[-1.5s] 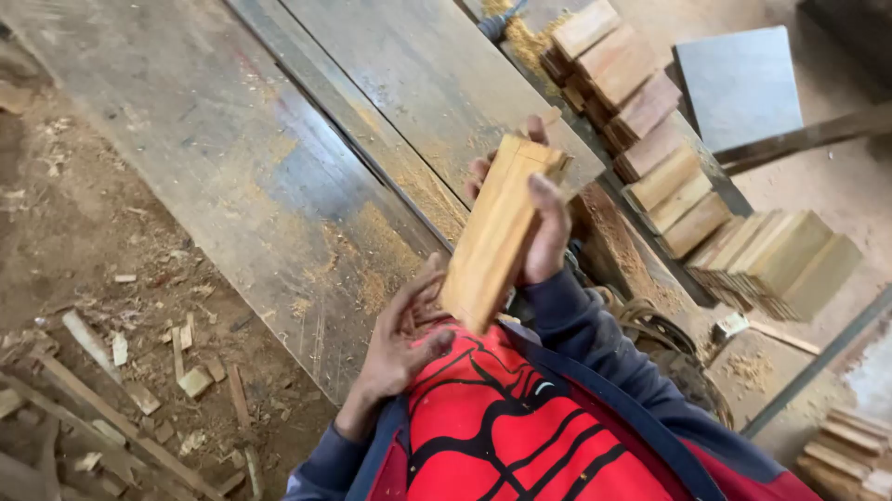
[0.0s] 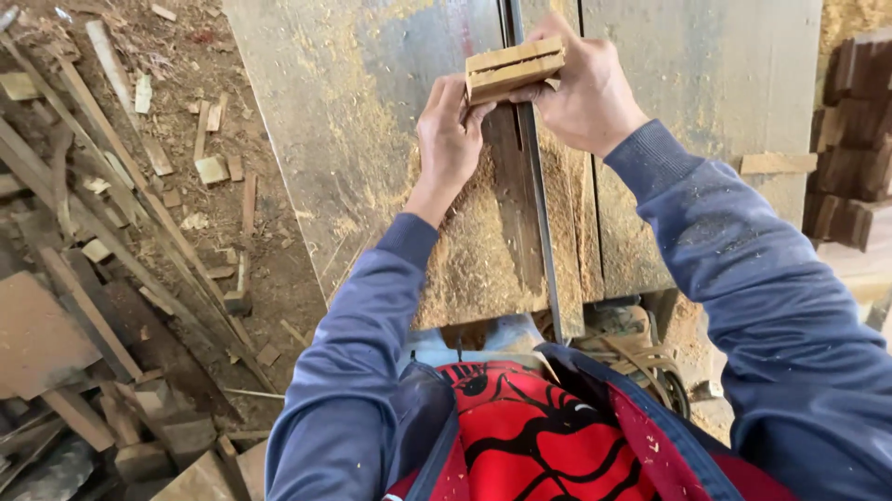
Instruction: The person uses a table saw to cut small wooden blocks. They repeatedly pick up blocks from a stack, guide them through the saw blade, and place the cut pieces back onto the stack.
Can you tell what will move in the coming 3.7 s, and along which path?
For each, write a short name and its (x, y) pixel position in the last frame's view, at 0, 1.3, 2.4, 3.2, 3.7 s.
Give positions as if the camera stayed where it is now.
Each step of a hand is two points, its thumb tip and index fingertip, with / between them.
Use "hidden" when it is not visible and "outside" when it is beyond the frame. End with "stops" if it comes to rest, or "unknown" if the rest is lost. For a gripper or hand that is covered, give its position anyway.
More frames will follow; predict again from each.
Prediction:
slotted light wooden block: (514, 71) outside outside (516, 116) (522, 104)
left hand: (489, 99)/(477, 81) (476, 18)/outside outside (482, 132)/(476, 118) (492, 128)/(479, 100)
right hand: (515, 87)/(530, 54) outside outside (542, 126)/(535, 109) (538, 106)/(534, 84)

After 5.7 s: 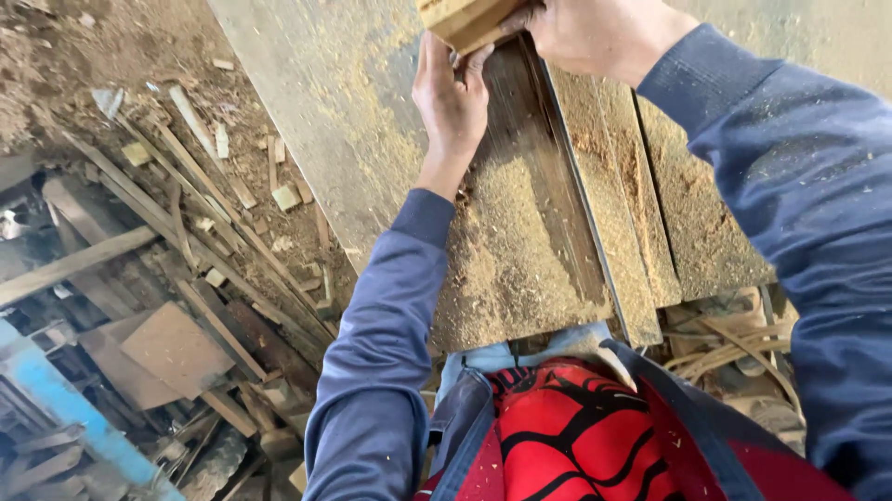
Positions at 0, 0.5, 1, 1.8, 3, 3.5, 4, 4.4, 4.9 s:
slotted light wooden block: (471, 17) outside outside (527, 128) (482, 6) outside outside (497, 236) (534, 141)
left hand: (482, 42)/(457, 26) outside (452, 56)/(438, 49) (510, 131)/(493, 120) (478, 37)/(459, 26) outside outside (502, 296)/(511, 275) (504, 151)/(492, 142)

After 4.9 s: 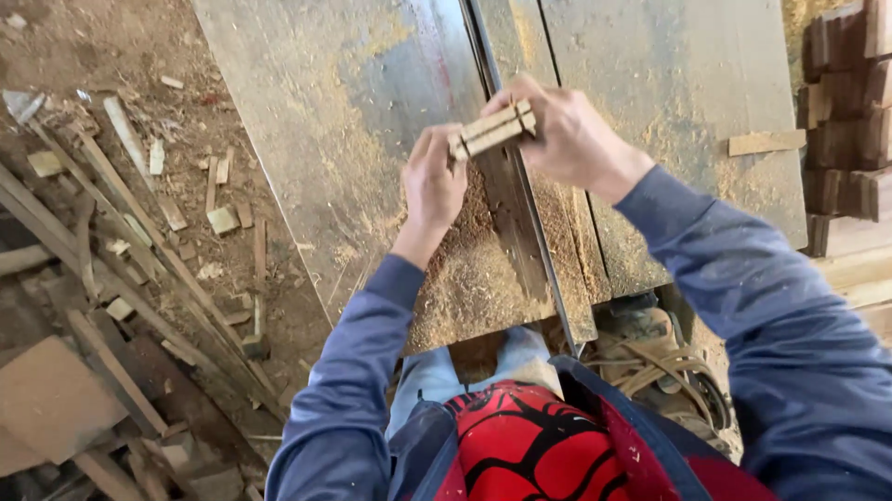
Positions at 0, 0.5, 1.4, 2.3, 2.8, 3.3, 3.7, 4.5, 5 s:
slotted light wooden block: (492, 131) (473, 70) (441, 2) outside (618, 449) outside outside outside outside
left hand: (464, 148)/(455, 137) (455, 100)/(444, 90) (445, 41)/(429, 22) outside (527, 479)/(510, 476) (549, 421)/(544, 416) (585, 444)/(573, 435) (554, 446)/(536, 442) (526, 469)/(515, 466)
right hand: (511, 129)/(495, 107) (472, 82)/(483, 43) (490, 1)/outside outside (636, 478)/(623, 448) outside outside outside (858, 345)/(807, 341)

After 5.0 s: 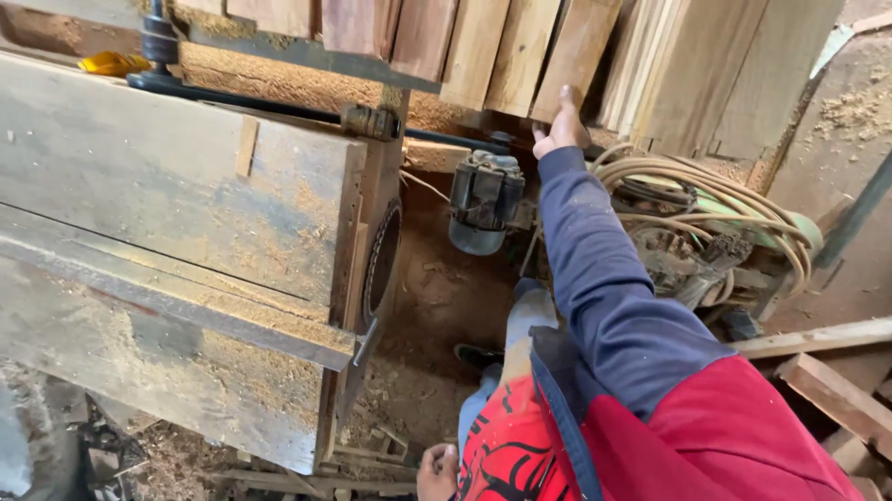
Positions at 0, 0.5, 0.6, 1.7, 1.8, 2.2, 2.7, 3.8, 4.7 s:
slotted orange-tan wooden block: (576, 58) (529, 49) (501, 51) (427, 56) (427, 56) (426, 29) (381, 498) outside outside
left hand: (450, 444)/(450, 446) (447, 433)/(449, 436) (446, 432)/(449, 436) (450, 426)/(453, 430) (450, 423)/(452, 427) (439, 409)/(437, 403) (285, 479)/(283, 446) outside outside
right hand: (567, 83)/(569, 110) (516, 84)/(518, 80) (486, 90)/(494, 73) (438, 126)/(465, 61) (432, 116)/(413, 55) (460, 76)/(446, 62) outside outside outside

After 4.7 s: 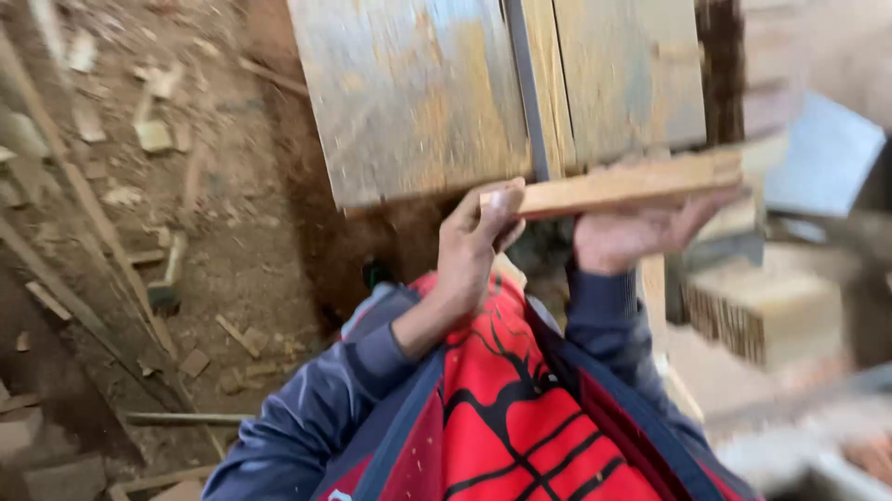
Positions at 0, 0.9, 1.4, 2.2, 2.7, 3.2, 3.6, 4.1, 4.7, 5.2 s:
slotted orange-tan wooden block: (627, 185) (641, 41) outside outside (566, 19) (470, 94) (464, 60) outside outside outside
left hand: (501, 199)/(517, 191) (550, 102)/(561, 22) outside outside outside outside/(435, 10) (415, 1)/(442, 24) outside outside outside
right hand: (723, 201)/(739, 162) outside (636, 58)/(613, 57) (576, 30)/(549, 40) (606, 40)/outside (488, 169)/(494, 100) (469, 73)/(446, 51) outside outside outside

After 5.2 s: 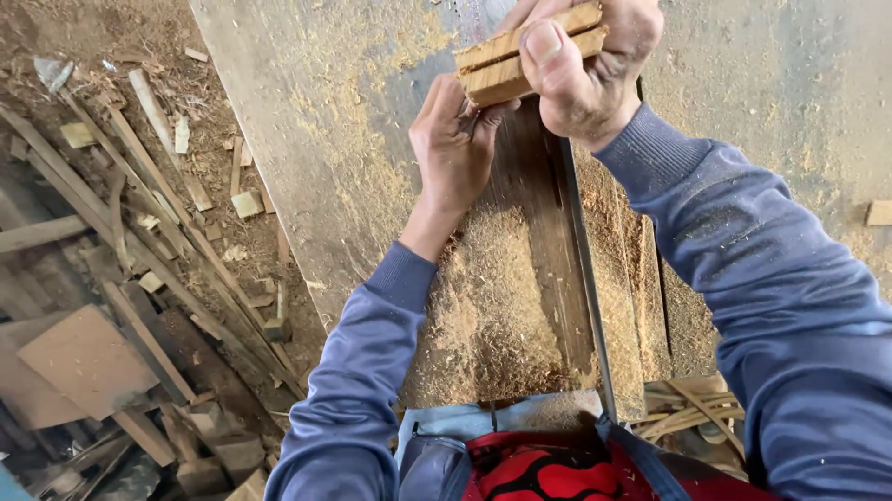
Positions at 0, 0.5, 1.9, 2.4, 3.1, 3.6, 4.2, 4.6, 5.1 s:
slotted orange-tan wooden block: (527, 56) (518, 27) (491, 231) (547, 163) (542, 75) (527, 35) outside outside outside
left hand: (510, 98)/(479, 98) (504, 71)/(477, 55) (455, 271)/(468, 286) (518, 180)/(496, 160) (510, 115)/(487, 97) (502, 83)/(477, 65) (486, 27)/(464, 26) outside outside
right hand: (533, 20)/(523, 49) outside (544, 226)/(494, 247) (573, 174)/(573, 137) (550, 86)/(563, 38) (546, 53)/outside outside outside outside

